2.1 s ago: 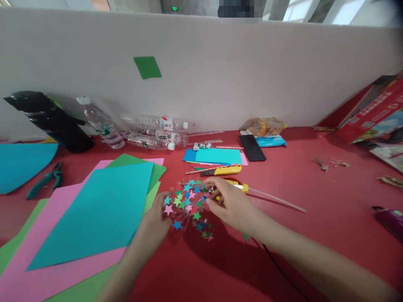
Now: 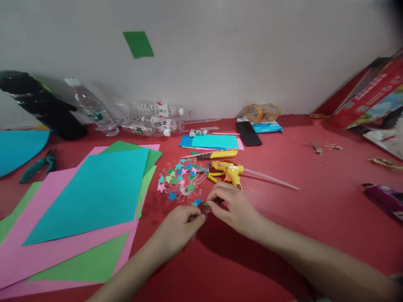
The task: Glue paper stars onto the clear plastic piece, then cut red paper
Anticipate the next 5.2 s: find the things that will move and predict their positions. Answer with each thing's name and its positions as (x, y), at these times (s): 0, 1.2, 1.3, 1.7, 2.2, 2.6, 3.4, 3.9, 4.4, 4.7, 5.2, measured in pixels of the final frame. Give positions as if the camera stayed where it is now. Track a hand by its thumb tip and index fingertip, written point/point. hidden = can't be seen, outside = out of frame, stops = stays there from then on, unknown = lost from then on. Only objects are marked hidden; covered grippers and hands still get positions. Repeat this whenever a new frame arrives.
yellow hot glue gun: (230, 171) (230, 172) (231, 172) (235, 158) (245, 194) (241, 204) (240, 205) (239, 204) (239, 204) (239, 205) (253, 176)
light green paper star: (207, 208) (195, 206) (191, 204) (183, 193) (182, 194) (185, 195) stops
left hand: (205, 214)/(200, 230) (192, 208)/(194, 217) (186, 203)/(188, 211) (180, 194)/(181, 205) (178, 197)/(181, 207) (180, 198)/(183, 209) (179, 200)/(184, 210) (180, 199)/(184, 208) (180, 199)/(184, 210) (178, 200)/(183, 208) (178, 200)/(185, 202)
right hand: (209, 202)/(209, 207) (231, 177)/(246, 187) (231, 176)/(244, 184) (238, 170)/(232, 169) (234, 204)/(225, 212) (227, 212)/(227, 221) (225, 214)/(212, 207) (225, 213)/(210, 199) (225, 213)/(210, 199) (225, 214)/(213, 203) (237, 180)/(237, 193)

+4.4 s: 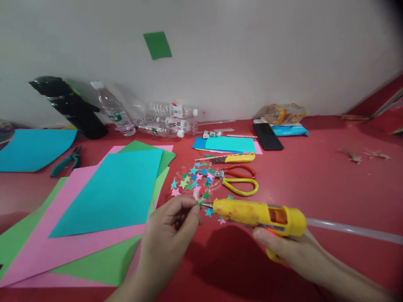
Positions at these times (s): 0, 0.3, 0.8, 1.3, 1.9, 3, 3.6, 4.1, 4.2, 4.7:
yellow hot glue gun: (264, 220) (264, 221) (280, 187) (247, 180) (243, 180) stops
light green paper star: (200, 202) (200, 202) (202, 203) (199, 202) (209, 216) (210, 214) (209, 211) stops
left hand: (196, 207)/(199, 219) (193, 208)/(198, 217) (194, 209)/(201, 211) (195, 202)/(197, 211) (207, 213)/(205, 226) (197, 209)/(200, 201) (195, 211)/(205, 207) (197, 212)/(205, 207) stops
right hand: (248, 229)/(229, 210) (247, 230)/(231, 214) (261, 191)/(259, 205) (246, 187)/(262, 201) (222, 221)/(221, 228) (221, 211)/(217, 216) (218, 212)/(217, 218) (216, 206)/(215, 216) (215, 206)/(215, 216) (214, 206)/(213, 213)

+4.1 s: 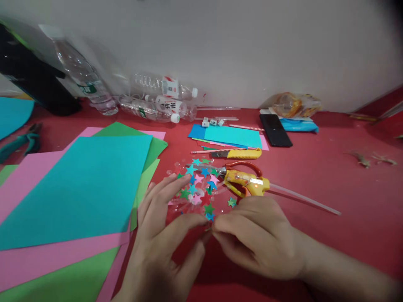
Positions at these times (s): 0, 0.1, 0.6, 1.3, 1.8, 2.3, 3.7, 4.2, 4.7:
clear plastic piece decorated with paper stars: (195, 187) (195, 188) (195, 188) (195, 187) (195, 187) (193, 186) (192, 191) (192, 191) (190, 196)
light green paper star: (210, 227) (209, 228) (206, 227) (207, 224) (199, 221) (199, 218) (200, 218) hidden hidden
left hand: (192, 226)/(205, 222) (192, 227)/(205, 222) (195, 225)/(206, 225) (191, 223)/(204, 223) (190, 217)/(197, 221) (193, 218)/(200, 217) (169, 220)/(189, 208) (166, 220)/(184, 213) (161, 207)/(166, 171)
right hand: (220, 225)/(219, 236) (220, 224)/(219, 236) (219, 223)/(215, 231) (219, 222)/(211, 223) (225, 215)/(216, 214) (231, 211)/(222, 210) (220, 237)/(211, 234) (203, 235)/(190, 231) (208, 232)/(203, 199)

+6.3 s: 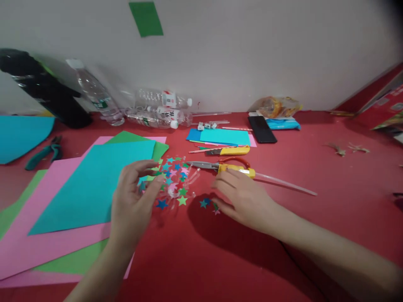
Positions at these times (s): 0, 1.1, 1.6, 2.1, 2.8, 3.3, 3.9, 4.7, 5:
yellow hot glue gun: (239, 171) (239, 171) (239, 171) (239, 171) (239, 171) (239, 171) (240, 176) (266, 209) (262, 218)
light green paper star: hidden hidden hidden hidden (218, 209) (223, 218) (200, 209) (192, 201) (193, 202)
right hand: (213, 197)/(213, 191) (205, 162)/(199, 156) (214, 159)/(206, 151) (225, 190)/(229, 194) (230, 213)/(222, 217) (228, 216)/(230, 224) (239, 183)/(253, 190) (247, 221)/(245, 227) (246, 229)/(246, 232)

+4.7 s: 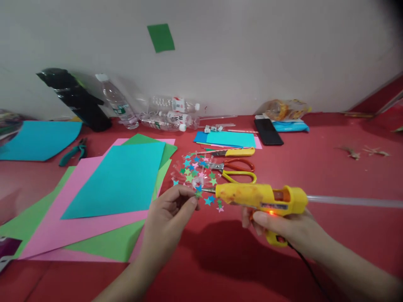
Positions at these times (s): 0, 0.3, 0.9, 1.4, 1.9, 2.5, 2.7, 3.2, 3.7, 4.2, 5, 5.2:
yellow hot glue gun: (266, 204) (261, 210) (261, 211) (261, 211) (262, 212) (271, 205) (273, 168) (243, 174) (240, 171) stops
light green paper star: (198, 195) (198, 195) (199, 195) (199, 195) (199, 195) (199, 196) (193, 189) (200, 189) (204, 201) (207, 193) (195, 193) (193, 194)
left hand: (195, 198)/(197, 203) (195, 199)/(197, 203) (195, 199)/(197, 205) (196, 199)/(198, 205) (196, 199)/(198, 205) (194, 201)/(200, 202) (189, 192)/(192, 196) (198, 190)/(198, 195) (203, 202)/(201, 209) (175, 185)/(178, 184) (184, 192)/(191, 185) (181, 193)/(189, 183)
right hand: (247, 214)/(246, 222) (246, 221)/(247, 225) (243, 222)/(242, 223) (244, 222)/(237, 217) (243, 222)/(240, 220) (251, 205)/(249, 210) (256, 179)/(252, 182) (246, 176)/(254, 187) (215, 202)/(211, 208) (214, 194)/(211, 200) (201, 192)/(199, 197) (199, 193)/(197, 198)

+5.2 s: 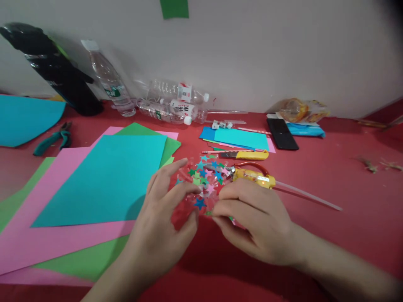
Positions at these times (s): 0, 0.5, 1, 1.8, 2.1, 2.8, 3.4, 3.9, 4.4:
clear plastic piece decorated with paper stars: (203, 181) (200, 186) (200, 183) (205, 182) (205, 182) (205, 181) (200, 181) (198, 179) (192, 179)
light green paper star: (210, 213) (218, 210) (214, 213) (208, 213) (208, 212) (207, 211) (204, 207) (201, 204) (196, 201)
left hand: (189, 205)/(201, 194) (188, 210)/(196, 203) (190, 206)/(198, 204) (194, 210)/(206, 209) (194, 209)/(205, 209) (198, 209)/(206, 212) (197, 205)/(198, 211) (197, 201)/(197, 209) (192, 200)/(192, 205)
right hand: (218, 214)/(215, 220) (228, 210)/(222, 217) (222, 212)/(217, 222) (218, 221)/(213, 219) (219, 213)/(216, 218) (215, 209)/(212, 215) (218, 209)/(213, 211) (221, 206)/(213, 209) (212, 199)/(204, 189)

